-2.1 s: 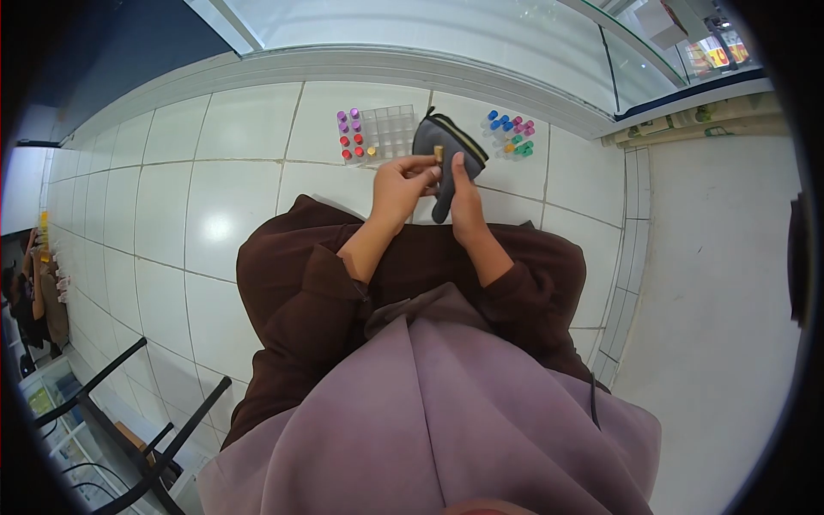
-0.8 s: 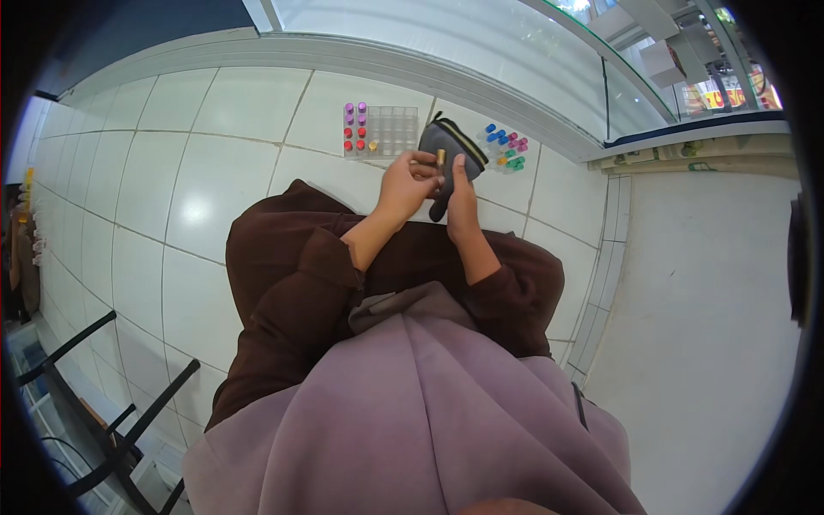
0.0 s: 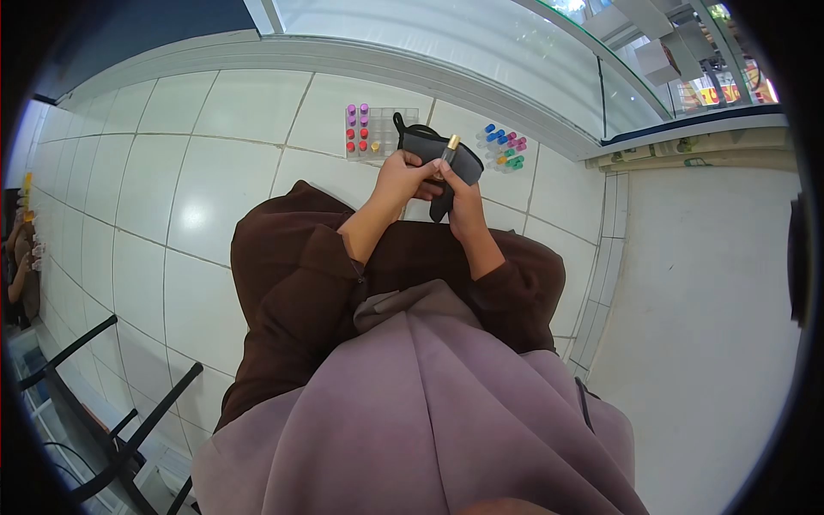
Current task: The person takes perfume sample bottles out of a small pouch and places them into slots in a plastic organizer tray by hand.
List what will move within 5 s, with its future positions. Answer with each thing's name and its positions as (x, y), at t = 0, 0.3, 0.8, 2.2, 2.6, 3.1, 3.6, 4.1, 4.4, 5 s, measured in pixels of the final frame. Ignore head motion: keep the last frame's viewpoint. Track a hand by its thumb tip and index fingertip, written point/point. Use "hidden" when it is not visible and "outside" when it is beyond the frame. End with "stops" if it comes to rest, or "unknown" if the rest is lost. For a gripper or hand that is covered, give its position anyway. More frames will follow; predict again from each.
gray and green cloth pouch: (438, 156) (449, 172) (457, 177) (439, 170) (440, 168) (428, 185) (428, 185) (438, 174) stops
vial with pale gold cap: (449, 151) (435, 143) (443, 168) (378, 138) stops
vial with blue cap: (489, 140) (489, 140) (489, 140) (489, 140) (489, 140) (489, 140) (457, 150) (411, 165) (423, 165) (424, 148)
vial with blue cap: (487, 131) (487, 131) (487, 131) (487, 131) (487, 131) (487, 131) (453, 142) (405, 159) (418, 160) (413, 155)
left hand: (438, 160)/(426, 165) (435, 143)/(424, 134) (433, 170)/(433, 165) (386, 141)/(389, 131) (473, 138)/(471, 122) (495, 144)/(498, 123) (481, 123)/(477, 119) (409, 157)/(406, 157) (434, 161)/(424, 156) (424, 153)/(425, 158)
right hand: (447, 163)/(441, 157) (437, 164)/(433, 158) (484, 155)/(458, 162) (479, 149)/(447, 166) (433, 174)/(439, 186) (431, 192)/(430, 184) (427, 186)/(428, 185) (455, 149)/(444, 172) (439, 162)/(431, 177) (437, 171)/(436, 165)

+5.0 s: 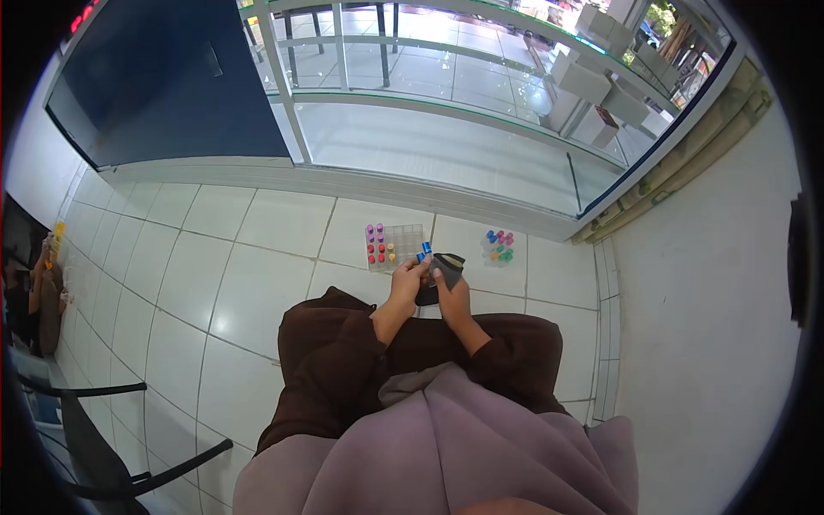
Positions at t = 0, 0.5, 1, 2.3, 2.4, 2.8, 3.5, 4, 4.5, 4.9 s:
gray and green cloth pouch: (442, 274) (442, 279) (434, 288) (437, 302) (440, 297) (433, 294) (442, 291) stops
vial with blue cap: (427, 254) (413, 258) (413, 278) (423, 296) (429, 299) (416, 289) (433, 295) (432, 294) (421, 291) (424, 291)
vial with blue cap: (420, 260) (400, 266) (405, 285) (407, 306) (415, 311) (402, 302) (419, 305) (418, 304) (409, 299) (420, 306)
left hand: (427, 257)/(430, 262) (411, 260)/(411, 266) (420, 285)/(417, 288) (423, 304)/(422, 307) (430, 309)/(428, 313) (421, 298)/(418, 300) (434, 305)/(431, 306) (433, 305)/(430, 301) (427, 297)/(422, 298) (435, 306)/(432, 304)
right hand: (439, 269)/(438, 266) (459, 269)/(449, 269) (433, 297)/(421, 295) (434, 310)/(423, 307) (437, 307)/(426, 307) (430, 306)/(421, 303) (438, 298)/(428, 297) (437, 299)/(427, 298) (432, 300)/(422, 299) (439, 297)/(429, 296)

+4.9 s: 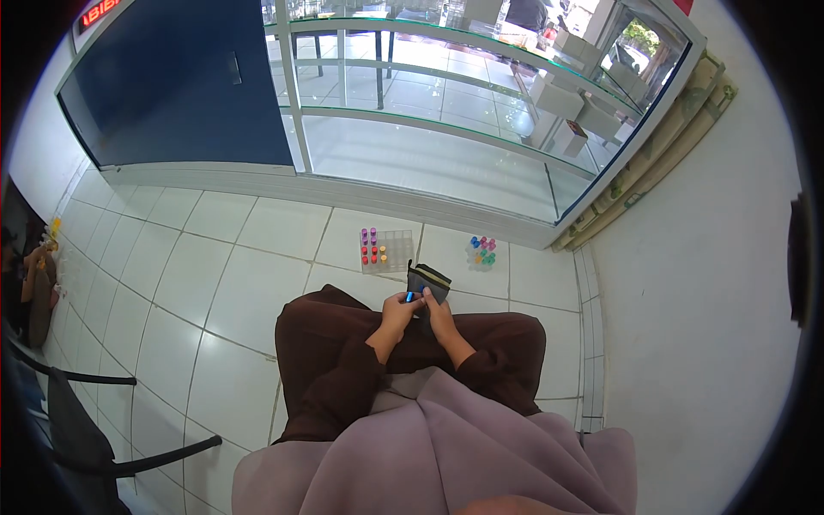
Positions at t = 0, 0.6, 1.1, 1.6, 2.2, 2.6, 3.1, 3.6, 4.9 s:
gray and green cloth pouch: (429, 286) (427, 287) (429, 284) (434, 275) (436, 301) (431, 286) (428, 290) (430, 308) (436, 285)
vial with blue cap: (414, 286) (418, 286) (423, 288) (423, 281) (427, 297) (429, 285) (424, 297) (428, 288) (394, 260)
vial with blue cap: (409, 299) (404, 298) (413, 300) (408, 291) (416, 288) (407, 292) (411, 299) (418, 293) (368, 268)
left hand: (423, 299)/(421, 298) (421, 297)/(417, 292) (422, 302)/(419, 297) (419, 288)/(415, 290) (428, 294)/(418, 294) (421, 284)/(421, 294) (422, 296)/(411, 304) (432, 291)/(427, 286) (391, 261)/(383, 264)
right hand: (427, 289)/(418, 290) (425, 291)/(415, 292) (429, 289)/(419, 291) (434, 285)/(426, 284) (439, 285)/(431, 293) (445, 283)/(434, 284) (434, 288)/(430, 288) (440, 280)/(429, 293) (469, 276)/(452, 270)

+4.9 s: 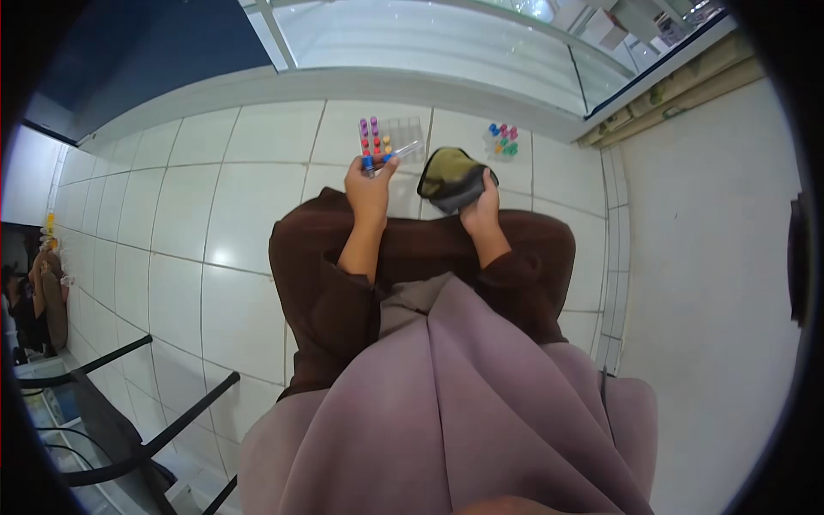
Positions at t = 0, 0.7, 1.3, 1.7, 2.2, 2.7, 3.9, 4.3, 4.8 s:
gray and green cloth pouch: (451, 179) (439, 184) (459, 152) (460, 152) (464, 150) (452, 155) (449, 149) (461, 135) (464, 155)
vial with blue cap: (399, 153) (411, 157) (380, 115) (382, 125) stops
vial with blue cap: (368, 166) (391, 161) (374, 111) (377, 120) (393, 119) (451, 155) (441, 141) (447, 148) (452, 157)
left hand: (395, 156)/(386, 160) (408, 161)/(390, 156) (389, 116)/(382, 112) (385, 127)/(380, 122) (400, 127)/(392, 112) (451, 164)/(444, 157) (443, 148)/(437, 142) (444, 150)/(440, 141) (453, 159)/(445, 150)
right hand: (490, 169)/(469, 162) (462, 165)/(452, 170) (477, 131)/(468, 144) (478, 129)/(466, 139) (486, 129)/(473, 135) (475, 148)/(454, 149) (456, 144)/(441, 150) (465, 136)/(454, 137) (459, 142)/(461, 150)

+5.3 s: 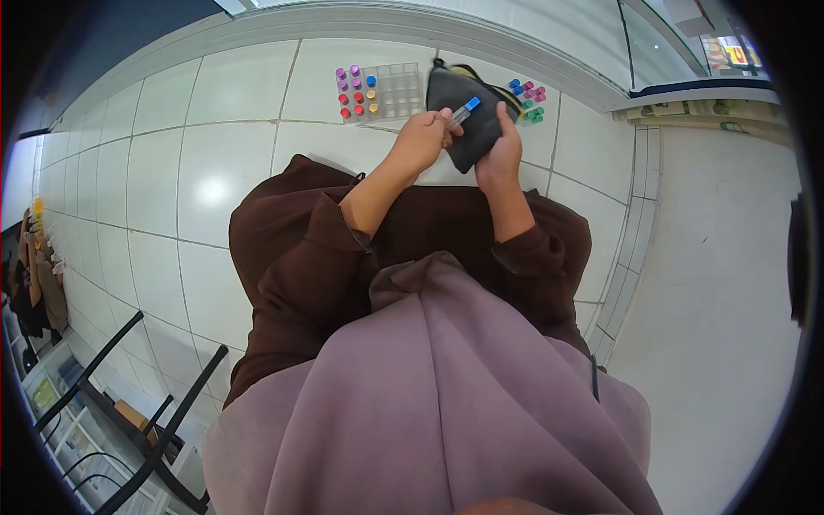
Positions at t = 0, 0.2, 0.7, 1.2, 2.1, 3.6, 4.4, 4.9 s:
gray and green cloth pouch: (470, 113) (439, 115) (458, 139) (456, 142) (444, 150) hidden hidden (436, 135)
vial with blue cap: (465, 111) (460, 113) (460, 102) (445, 103) (366, 39) (367, 69) stops
vial with orange-gold cap: (517, 114) (517, 114) (517, 114) (517, 114) (517, 114) (517, 114) (518, 111) (490, 71)
vial with silver cap: (516, 104) (516, 104) (516, 104) (516, 104) (516, 104) (516, 104) (502, 89) (491, 78)
left hand: (451, 109)/(459, 134) (440, 111)/(457, 140) (452, 99)/(448, 89) (451, 99)/(435, 93) (361, 46)/(354, 29) (533, 118)/(540, 96) (523, 117)/(524, 107) (496, 70)/(487, 67)
right hand: (506, 102)/(483, 98) (469, 115)/(458, 115) (463, 109)/(453, 110) (471, 103)/(459, 119) (473, 107)/(462, 138) (429, 152)/(436, 145) (429, 152)/(433, 145) (440, 120)/(441, 134)

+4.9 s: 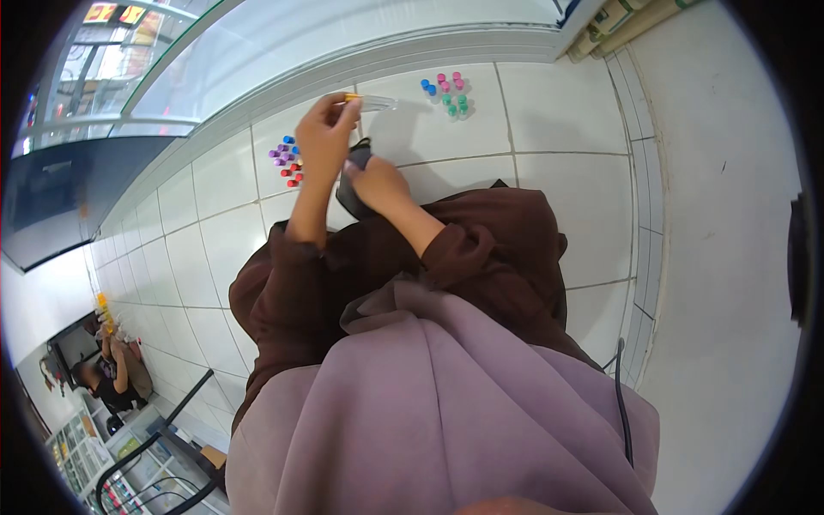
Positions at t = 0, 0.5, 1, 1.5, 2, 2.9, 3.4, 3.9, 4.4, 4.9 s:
gray and green cloth pouch: (355, 178) (340, 194) (338, 171) (351, 154) (332, 168) (348, 157) (344, 156) (344, 161) (341, 172) (344, 164)
vial with orange-gold cap: (366, 99) (331, 176) (340, 149) (346, 170) (339, 167) (359, 182) (357, 179) (348, 169) (331, 160) (345, 166)
vial with silver cap: (367, 106) (315, 180) (308, 169) (324, 170) (321, 179) (338, 191) (333, 191) (322, 183) (304, 174) (319, 174)
left hand: (355, 102)/(353, 100) (319, 178)/(325, 184) (307, 167)/(315, 170) (326, 173)/(333, 172) (329, 180)/(335, 183) (354, 201)/(353, 193) (350, 196)/(351, 191) (337, 183)/(338, 179) (319, 173)/(319, 168) (333, 178)/(332, 174)
right hand: (348, 166)/(366, 172) (333, 185)/(336, 186) (333, 170)/(334, 161) (373, 133)/(354, 136) (331, 186)/(335, 184) (344, 164)/(344, 171) (346, 164)/(341, 172) (345, 164)/(340, 168) (339, 175)/(339, 171) (340, 170)/(340, 168)

